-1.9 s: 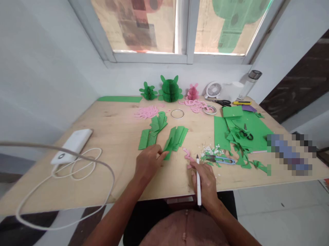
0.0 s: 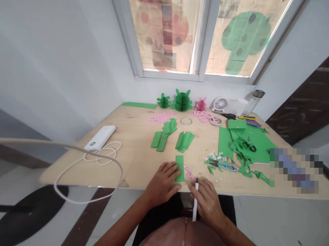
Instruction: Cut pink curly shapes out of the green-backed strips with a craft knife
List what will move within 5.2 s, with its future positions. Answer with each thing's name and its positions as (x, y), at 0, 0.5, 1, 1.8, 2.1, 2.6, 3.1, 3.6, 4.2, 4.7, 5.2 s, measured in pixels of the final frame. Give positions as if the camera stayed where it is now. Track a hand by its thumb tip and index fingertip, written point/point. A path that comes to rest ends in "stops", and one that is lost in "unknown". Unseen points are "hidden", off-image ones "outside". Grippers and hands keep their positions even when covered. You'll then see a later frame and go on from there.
white pen: (195, 200) (199, 204) (198, 183) (192, 185) (191, 185) (190, 180) (188, 180) (189, 179) (190, 181) (193, 181) (197, 181)
pink curly paper cutout: (188, 172) (188, 172) (195, 162) (188, 167) (187, 167) (185, 166) (183, 165) stops
left hand: (180, 187)/(183, 175) (182, 187)/(185, 174) (184, 186)/(189, 173) (183, 184)/(187, 172) (182, 182)/(185, 174) (182, 180)/(185, 173) (182, 178)/(184, 171) (182, 178)/(185, 171) (181, 178)/(184, 174) (180, 170)/(184, 165) (183, 163)/(188, 164)
right hand: (195, 193)/(186, 185) (201, 195)/(191, 189) (202, 174)/(195, 165) (193, 179)/(186, 170) (191, 179)/(185, 169) (191, 177)/(185, 166) (190, 176)/(181, 166) (191, 176)/(181, 165) (192, 177)/(184, 167) (192, 176)/(188, 166) (195, 175)/(191, 167)

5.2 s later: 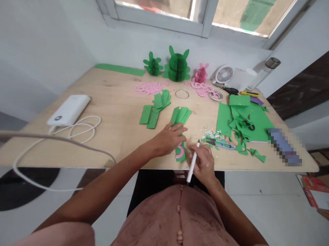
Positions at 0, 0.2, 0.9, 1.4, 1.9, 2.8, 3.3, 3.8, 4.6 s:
white pen: (193, 162) (194, 162) (199, 158) (197, 154) (196, 165) (195, 159) (196, 160) (198, 160) (203, 162)
pink curly paper cutout: (179, 150) (179, 150) (179, 147) (180, 151) (175, 151) (177, 142) (178, 143) (184, 138) (190, 137)
folded green paper strip: (180, 150) (180, 150) (179, 147) (180, 149) (173, 141) (175, 143) (175, 143) (175, 147) (177, 148)
left hand: (179, 142)/(183, 143) (176, 142)/(177, 144) (178, 151)/(173, 154) (181, 153)/(174, 156) (174, 145)/(169, 147) (179, 149)/(176, 147) (179, 148)/(175, 145) (178, 148)/(173, 149) (175, 142)/(174, 150)
right hand: (191, 155)/(188, 147) (192, 155)/(189, 148) (193, 149)/(195, 141) (188, 143)/(193, 137) (185, 154)/(187, 149) (187, 146)/(192, 142) (187, 146)/(192, 142) (192, 146)/(197, 141) (197, 146)/(202, 142)

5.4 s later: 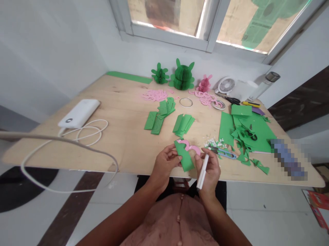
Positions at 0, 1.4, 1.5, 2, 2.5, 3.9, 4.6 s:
white pen: (203, 172) (199, 176) (200, 175) (200, 174) (195, 174) (195, 174) (198, 175)
pink curly paper cutout: (189, 146) (186, 151) (187, 151) (191, 149) (186, 152) (193, 156) (193, 151)
folded green paper strip: (184, 156) (185, 153) (185, 154) (183, 156) (182, 157) (191, 148) hidden
left hand: (184, 156)/(180, 145) (185, 155)/(181, 148) (185, 155)/(181, 148) (182, 156)/(175, 146) (183, 156)/(175, 144) (184, 163)/(189, 150) unknown
right hand: (196, 155)/(201, 151) (194, 159)/(198, 155) (195, 159)/(199, 154) (197, 159)/(201, 153) (192, 162)/(192, 158) stops

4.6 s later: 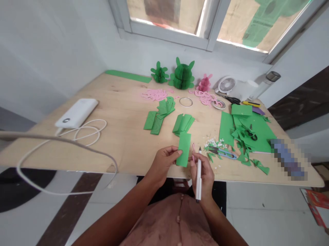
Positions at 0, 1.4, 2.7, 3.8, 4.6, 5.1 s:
white pen: (199, 176) (201, 170) (204, 163) (208, 169) stops
pink curly paper cutout: (193, 152) (183, 152) (187, 145) (187, 147) stops
right hand: (192, 162)/(192, 156) (191, 157)/(189, 158) (191, 148)/(190, 150) (194, 152)/(191, 156) stops

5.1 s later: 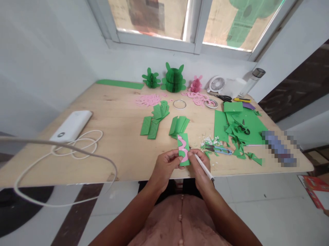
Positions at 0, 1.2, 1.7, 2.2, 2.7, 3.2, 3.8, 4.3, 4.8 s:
folded green paper strip: (184, 150) (180, 151) (180, 152) (181, 152) (180, 154) (177, 152) (170, 147) (166, 136) (169, 122)
left hand: (187, 158)/(187, 153) (181, 150)/(179, 153) (182, 151)/(180, 154) (182, 153)/(180, 155) (180, 151)/(179, 153) (177, 150)/(174, 153) (169, 144)/(167, 147) (164, 132)/(163, 128) (166, 119)/(168, 113)

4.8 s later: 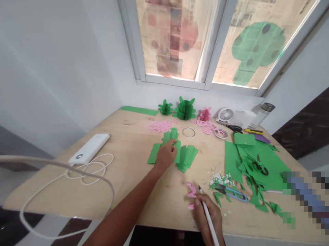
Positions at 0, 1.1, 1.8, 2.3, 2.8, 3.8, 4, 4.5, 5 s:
folded green paper strip: (177, 152) (200, 141) stops
folded green paper strip: hidden (182, 157) (182, 156) (179, 153) (180, 155) (185, 151) (189, 143) (200, 137) (202, 141)
left hand: (175, 150)/(178, 143) (194, 136)/(193, 134) (180, 162)/(179, 155) (172, 155)/(171, 159) (175, 157)/(170, 164) (184, 148)/(184, 151) (187, 140)/(187, 143) (202, 134)/(198, 132) (204, 143)/(201, 139)

